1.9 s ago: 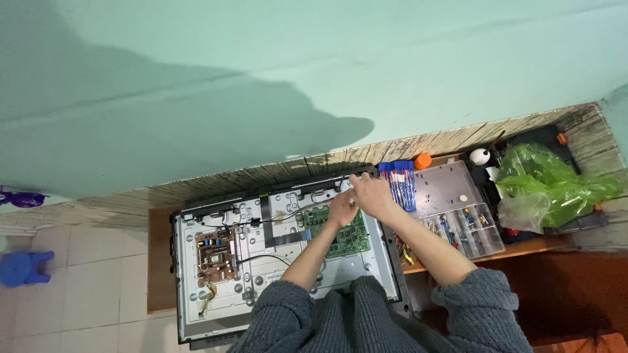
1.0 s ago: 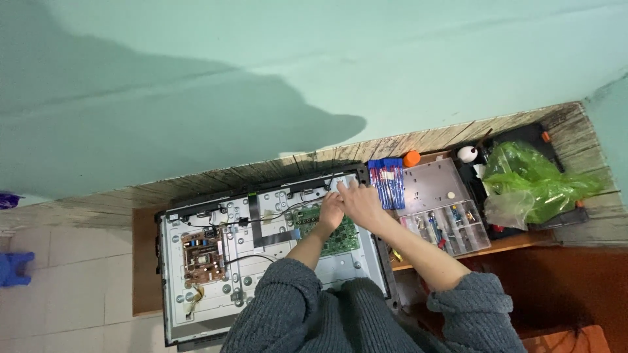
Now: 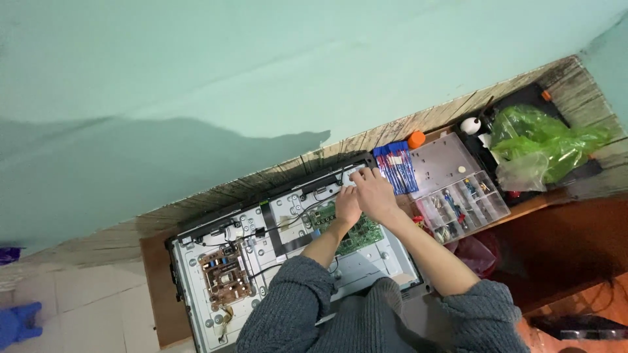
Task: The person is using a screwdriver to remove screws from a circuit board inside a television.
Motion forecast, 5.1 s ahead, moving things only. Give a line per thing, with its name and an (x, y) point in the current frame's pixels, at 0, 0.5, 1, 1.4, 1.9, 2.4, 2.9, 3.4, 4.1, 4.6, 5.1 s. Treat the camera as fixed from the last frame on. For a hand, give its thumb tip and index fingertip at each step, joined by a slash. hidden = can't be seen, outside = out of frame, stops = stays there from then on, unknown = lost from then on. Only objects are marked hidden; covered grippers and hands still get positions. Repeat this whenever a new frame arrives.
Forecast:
red-handled screwdriver: hidden hidden hidden (370, 188) (379, 186) (392, 193) (383, 218) (363, 238) (318, 265) (329, 269) (345, 263)
left hand: (370, 196)/(362, 193) (362, 191)/(358, 186) (368, 195)/(360, 189) (363, 193)/(360, 195) (365, 193)/(362, 197) (358, 200)/(357, 199) (340, 217)/(339, 213) (337, 229)/(336, 225) (287, 269)/(286, 267) (289, 272)/(289, 268) (312, 258)/(309, 257)
right hand: (357, 186)/(354, 180) (338, 189)/(344, 186) (353, 191)/(352, 191) (368, 187)/(364, 179) (375, 188)/(373, 180) (396, 192)/(402, 184) (397, 215)/(393, 207) (369, 250)/(361, 238) (319, 275)/(318, 266) (329, 277)/(330, 268) (346, 267)/(347, 260)

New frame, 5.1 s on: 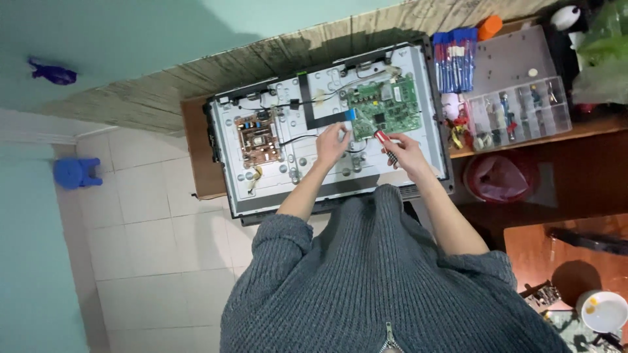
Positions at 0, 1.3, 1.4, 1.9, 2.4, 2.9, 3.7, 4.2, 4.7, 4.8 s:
red-handled screwdriver: (383, 138) (453, 115) (451, 115) (445, 110) (441, 111) (437, 119) (440, 113) stops
left hand: (349, 132)/(347, 131) (420, 119)/(415, 120) stops
right hand: (384, 141)/(385, 138) (459, 109)/(464, 104) (457, 109)/(461, 104) (450, 107)/(453, 104) (442, 108)/(450, 106) (435, 125)/(441, 121) (440, 117)/(446, 113) stops

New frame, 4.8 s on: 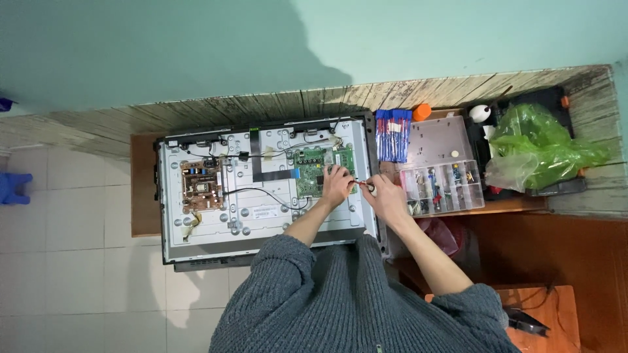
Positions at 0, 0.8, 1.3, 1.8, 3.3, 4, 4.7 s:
red-handled screwdriver: (363, 183) (357, 179) (374, 179) (376, 184) (367, 179) (358, 177) hidden
right hand: (364, 187)/(369, 183) (353, 186)/(357, 175) (375, 177)/(386, 169) (379, 182)/(391, 179) (362, 181)/(373, 175) (354, 180)/(363, 174) (349, 179)/(349, 171)

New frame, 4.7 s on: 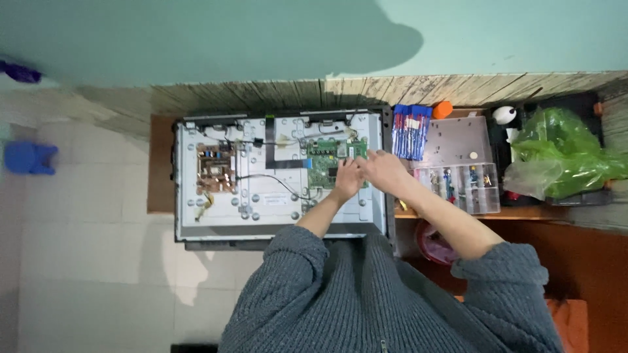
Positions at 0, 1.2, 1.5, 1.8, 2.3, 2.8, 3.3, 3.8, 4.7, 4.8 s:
left hand: (368, 173)/(362, 174) (369, 176)/(368, 169) (372, 175)/(368, 170) (368, 176)/(363, 173) (368, 174)/(369, 165) (370, 176)/(365, 172) (372, 178)/(364, 175) (369, 176)/(369, 162) stops

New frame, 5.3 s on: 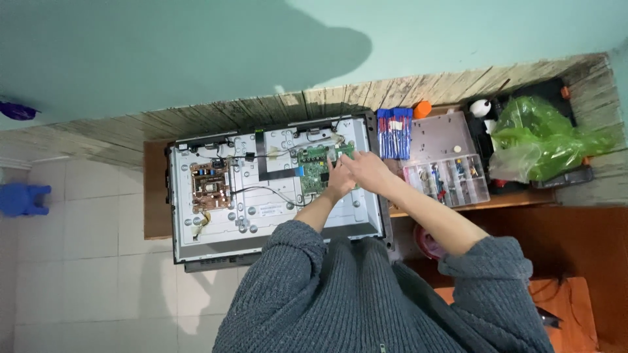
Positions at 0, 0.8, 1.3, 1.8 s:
right hand: (353, 173)/(347, 162) (360, 162)/(362, 164) (357, 168)/(352, 163) (346, 167)/(351, 158)

